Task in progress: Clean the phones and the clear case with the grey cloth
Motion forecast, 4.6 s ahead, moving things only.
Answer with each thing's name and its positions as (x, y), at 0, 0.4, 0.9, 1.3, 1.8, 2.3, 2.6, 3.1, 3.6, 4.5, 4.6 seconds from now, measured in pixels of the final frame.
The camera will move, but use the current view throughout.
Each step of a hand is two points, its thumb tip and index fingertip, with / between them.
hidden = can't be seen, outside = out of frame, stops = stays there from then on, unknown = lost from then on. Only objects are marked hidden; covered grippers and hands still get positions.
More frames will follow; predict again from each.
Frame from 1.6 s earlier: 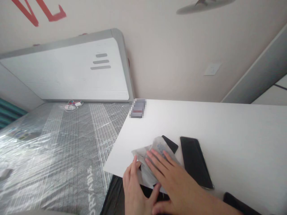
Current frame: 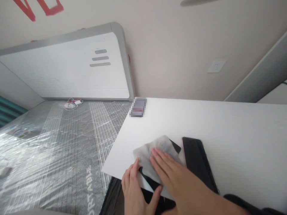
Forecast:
grey cleaning cloth: (158, 161) (154, 163) (161, 156) (152, 165) (160, 155) (153, 168) (152, 162) (158, 159) (155, 171) (159, 168) (163, 164)
white-backed phone: (161, 164) (161, 161) (160, 164) (161, 161) (160, 162) (162, 160) (162, 161) (161, 163) (163, 162) (162, 174) (162, 172)
left hand: (151, 181)/(137, 162) (150, 180)/(136, 161) (150, 180)/(137, 161) (150, 181)/(136, 161) (151, 182)/(135, 161) (148, 182)/(136, 163) (150, 181)/(136, 164) (152, 180)/(135, 163) (158, 186)/(139, 164) (156, 193)/(139, 173) (155, 190)/(139, 172)
right hand: (157, 209)/(150, 156) (154, 203)/(148, 160) (151, 202)/(153, 152) (153, 213)/(144, 162) (151, 195)/(150, 154) (151, 202)/(141, 170) outside/(144, 162) (154, 204)/(147, 162) outside/(149, 173) outside/(150, 167) (158, 204)/(155, 157)

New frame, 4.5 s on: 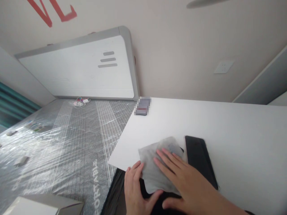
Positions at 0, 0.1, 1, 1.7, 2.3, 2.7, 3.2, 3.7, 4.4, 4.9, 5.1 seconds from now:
grey cleaning cloth: (161, 164) (165, 160) (165, 155) (158, 116) (179, 122) (173, 120) (177, 121) (183, 132) (185, 127) (187, 135) (186, 134)
white-backed phone: (164, 168) (164, 167) (159, 160) (167, 117) (188, 119) (186, 124) (195, 122) (203, 130) (197, 123) (202, 123) (200, 124)
left hand: (158, 185)/(142, 166) (157, 184)/(142, 165) (163, 165)/(169, 147) (160, 109)/(165, 110) (183, 116)/(185, 115) (180, 112)/(177, 114) (186, 116)/(182, 117) (192, 123)/(190, 128) (193, 132)/(191, 121) (198, 130)/(192, 131) (191, 125)/(184, 131)
right hand: (160, 206)/(153, 162) (159, 196)/(158, 153) (186, 133)/(178, 136) (206, 127)/(200, 129) (192, 122)/(190, 130) (190, 128)/(186, 135) (209, 114)/(205, 119) (208, 118)/(208, 124) (210, 114)/(204, 113) (212, 114)/(204, 112) (209, 115)/(201, 114)

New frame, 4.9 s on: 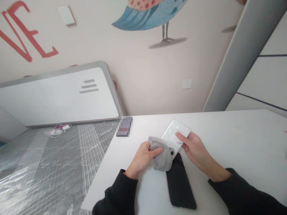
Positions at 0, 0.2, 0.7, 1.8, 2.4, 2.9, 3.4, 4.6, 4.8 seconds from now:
grey cleaning cloth: (161, 154) (161, 152) (156, 153) (168, 160) (171, 155) (161, 146) (174, 149) (192, 151) (181, 142)
white-backed phone: (173, 139) (171, 140) (167, 172) (171, 174) (174, 166) (168, 158) (174, 154) (185, 150) (181, 150)
left hand: (167, 148)/(167, 149) (163, 143)/(161, 149) (159, 136)/(159, 128) (162, 144)/(152, 124) (165, 144)/(163, 135) (154, 136)/(149, 124) (181, 156)/(174, 129) (189, 160)/(182, 133) (182, 146)/(172, 125)
right hand: (176, 131)/(174, 128) (175, 132)/(172, 130) (162, 146)/(160, 154) (162, 144)/(158, 145) (166, 141)/(165, 142) (169, 141)/(157, 141) (165, 159)/(165, 133) (197, 129)/(172, 128) (190, 134)/(172, 132)

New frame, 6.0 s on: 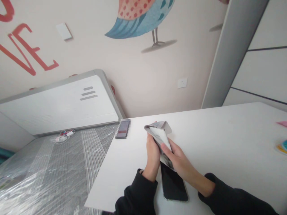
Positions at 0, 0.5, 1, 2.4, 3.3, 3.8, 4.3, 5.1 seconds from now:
grey cleaning cloth: (164, 140) (165, 149) (181, 135) (177, 145) (178, 144) (190, 159) (195, 157) (182, 144)
white-backed phone: (164, 148) (169, 150) (182, 152) (180, 147) (178, 154) (181, 148) (186, 147) (184, 146)
right hand: (161, 142)/(154, 134) (168, 135)/(169, 124) (191, 128)/(171, 120) (195, 120)/(167, 121) (185, 127)/(166, 124) (190, 127)/(172, 128) (194, 122)/(174, 125) (187, 125)/(178, 118)

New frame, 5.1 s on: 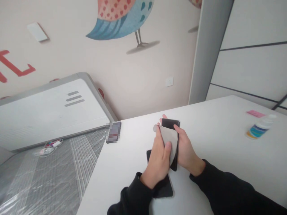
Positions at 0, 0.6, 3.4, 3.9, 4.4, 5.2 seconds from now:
grey cleaning cloth: (169, 142) (163, 159) hidden outside (110, 206) (140, 181)
white-backed phone: (170, 143) (171, 145) (144, 169) (138, 169) stops
left hand: (169, 141)/(160, 126) (169, 154)/(170, 157) unknown
right hand: (171, 124)/(164, 117) (176, 120)/(169, 124) (141, 157)/(142, 149) (138, 170)/(138, 166) (153, 166)/(152, 154) (158, 156)/(154, 152)

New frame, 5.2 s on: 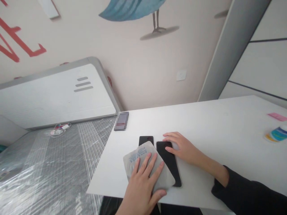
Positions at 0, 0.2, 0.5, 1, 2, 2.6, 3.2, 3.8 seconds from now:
grey cleaning cloth: (147, 167) (147, 165) (143, 157) (141, 156) (142, 167) stops
phone in clear case: (170, 162) (171, 167) (170, 168) (175, 162) (174, 153) (161, 148) (163, 151) (163, 153)
left hand: (166, 193)/(164, 163) (166, 190)/(163, 161) (158, 171)/(157, 150) (152, 157)/(152, 141) (157, 156)/(170, 139) (147, 140)/(161, 133) (146, 143)/(163, 134) (150, 143)/(164, 136)
right hand: (165, 147)/(161, 142) (167, 150)/(163, 146) (166, 151)/(160, 146) (171, 147)/(163, 140) (184, 148)/(181, 149) (174, 143)/(163, 144) (175, 145)/(167, 148) (177, 157)/(170, 153)

